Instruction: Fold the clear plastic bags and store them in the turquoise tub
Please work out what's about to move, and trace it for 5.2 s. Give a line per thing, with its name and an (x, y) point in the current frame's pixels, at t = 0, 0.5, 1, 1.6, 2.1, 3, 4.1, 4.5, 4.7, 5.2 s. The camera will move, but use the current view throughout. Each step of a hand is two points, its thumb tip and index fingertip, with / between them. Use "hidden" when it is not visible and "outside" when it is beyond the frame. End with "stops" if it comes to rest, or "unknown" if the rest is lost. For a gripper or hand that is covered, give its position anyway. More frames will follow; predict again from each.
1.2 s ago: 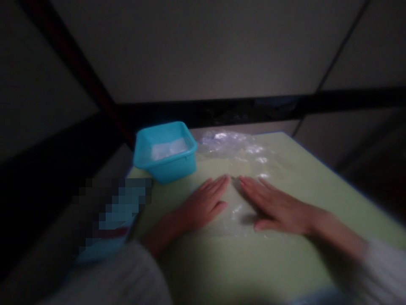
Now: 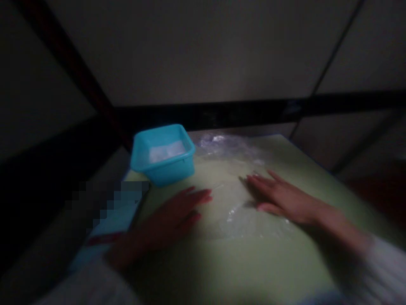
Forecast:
left hand: (198, 215)/(210, 198) (208, 224)/(219, 215) (208, 221)/(218, 208) (197, 215)/(208, 206) (197, 217)/(207, 210) (200, 223)/(212, 218) (216, 267)/(238, 249) (235, 291)/(249, 275) outside/(258, 292) (214, 220)/(222, 192)
right hand: (257, 213)/(246, 179) (253, 205)/(243, 181) (251, 201)/(240, 180) (263, 205)/(252, 206) (266, 224)/(252, 188) (270, 195)/(266, 164) (267, 175)/(271, 157) (262, 173)/(267, 156) (262, 172)/(266, 157) (266, 169)/(261, 165)

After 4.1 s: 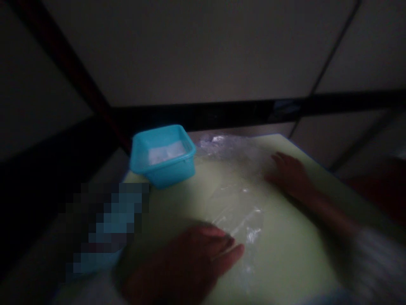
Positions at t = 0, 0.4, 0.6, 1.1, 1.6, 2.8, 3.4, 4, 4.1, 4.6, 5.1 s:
clear plastic bag: (237, 212) (240, 216) (242, 218) (242, 220) (241, 220) (240, 222) (239, 224) (239, 224) (238, 223) (239, 218) (237, 218)
left hand: (220, 269)/(242, 251) (240, 294)/(254, 276) outside/(263, 293) (216, 221)/(224, 193) (221, 223)/(220, 189) outside/(276, 282) (216, 203)/(219, 194) (218, 201)/(216, 191) (217, 201)/(216, 190) (216, 202)/(216, 191) (216, 206)/(222, 201)
right hand: (267, 174)/(271, 157) (263, 173)/(267, 155) (262, 172)/(266, 156) (267, 169)/(262, 164) (264, 175)/(258, 170) (254, 182)/(246, 175) (245, 201)/(232, 187) (245, 201)/(232, 187) (246, 200)/(233, 187) (266, 295)/(266, 288) unknown

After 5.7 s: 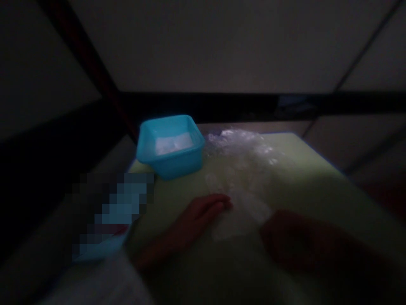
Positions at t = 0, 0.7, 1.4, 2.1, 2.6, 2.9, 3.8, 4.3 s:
clear plastic bag: (240, 209) (244, 209) (248, 221) (245, 221) (249, 226) (251, 227) (251, 222) (252, 224)
left hand: (223, 202)/(231, 201) (233, 258)/(242, 224) (226, 286)/(242, 236) (246, 281)/(247, 282) outside outside (228, 258)/(234, 204) (231, 259)/(236, 205)
right hand: (287, 281)/(292, 274) (292, 270)/(290, 260) (312, 282)/(318, 286) (264, 187)/(256, 184) (261, 191)/(253, 178) (256, 233)/(238, 195) (262, 230)/(247, 185) (260, 228)/(246, 185)

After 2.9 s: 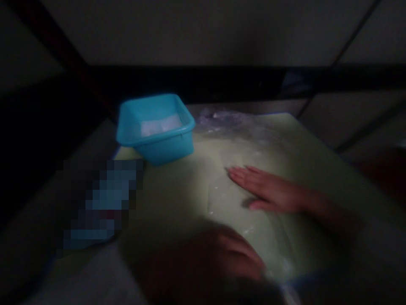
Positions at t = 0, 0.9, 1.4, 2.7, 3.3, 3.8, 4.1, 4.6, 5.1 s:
clear plastic bag: (244, 204) (244, 200) (245, 202) (239, 196) (237, 196) (237, 198) (236, 198) (236, 198) (241, 190)
left hand: outside/(269, 294) (221, 234)/(227, 185) (225, 234)/(229, 186) (206, 168)/(227, 177) (208, 167)/(229, 182) (210, 170)/(229, 182) (211, 169)/(230, 182) (210, 171)/(229, 184) (221, 209)/(229, 187)
right hand: (248, 210)/(231, 176) (255, 207)/(240, 165) (253, 205)/(238, 166) (257, 179)/(235, 159) (259, 255)/(250, 239) (265, 274)/(261, 282) (267, 271)/(273, 272) (265, 248)/(266, 257) (265, 208)/(266, 203)

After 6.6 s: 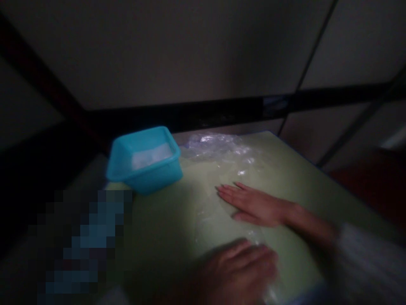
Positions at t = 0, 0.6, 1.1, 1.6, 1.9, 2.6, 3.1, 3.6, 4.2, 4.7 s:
right hand: (234, 222)/(218, 194) (235, 218)/(221, 190) (240, 213)/(219, 186) (239, 221)/(222, 206) outside/(250, 297) (260, 304)/outside (247, 234)/(251, 232) (256, 303)/(255, 284) (260, 284)/(254, 277) (258, 272)/(255, 277)

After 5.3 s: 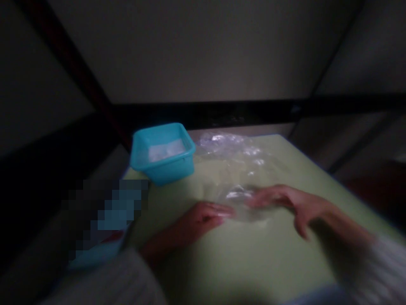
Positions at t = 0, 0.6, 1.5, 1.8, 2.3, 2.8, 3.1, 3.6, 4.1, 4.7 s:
clear plastic bag: (237, 201) (233, 192) (232, 191) (232, 190) (232, 192) (231, 198) stops
left hand: (228, 220)/(238, 219) (223, 199)/(231, 205) (219, 203)/(229, 199) (210, 194)/(216, 188) (210, 199)/(198, 179) (212, 204)/(201, 181) (210, 197)/(201, 180) (214, 187)/(205, 173) (211, 190)/(216, 181) (210, 190)/(217, 181)
right hand: (303, 242)/(254, 205) (251, 192)/(249, 200) (253, 195)/(251, 173) (255, 194)/(253, 174) (256, 195)/(253, 175) (255, 199)/(251, 178) (252, 188)/(253, 173) (251, 186)/(249, 173) (253, 186)/(246, 183) (252, 182)/(244, 180)

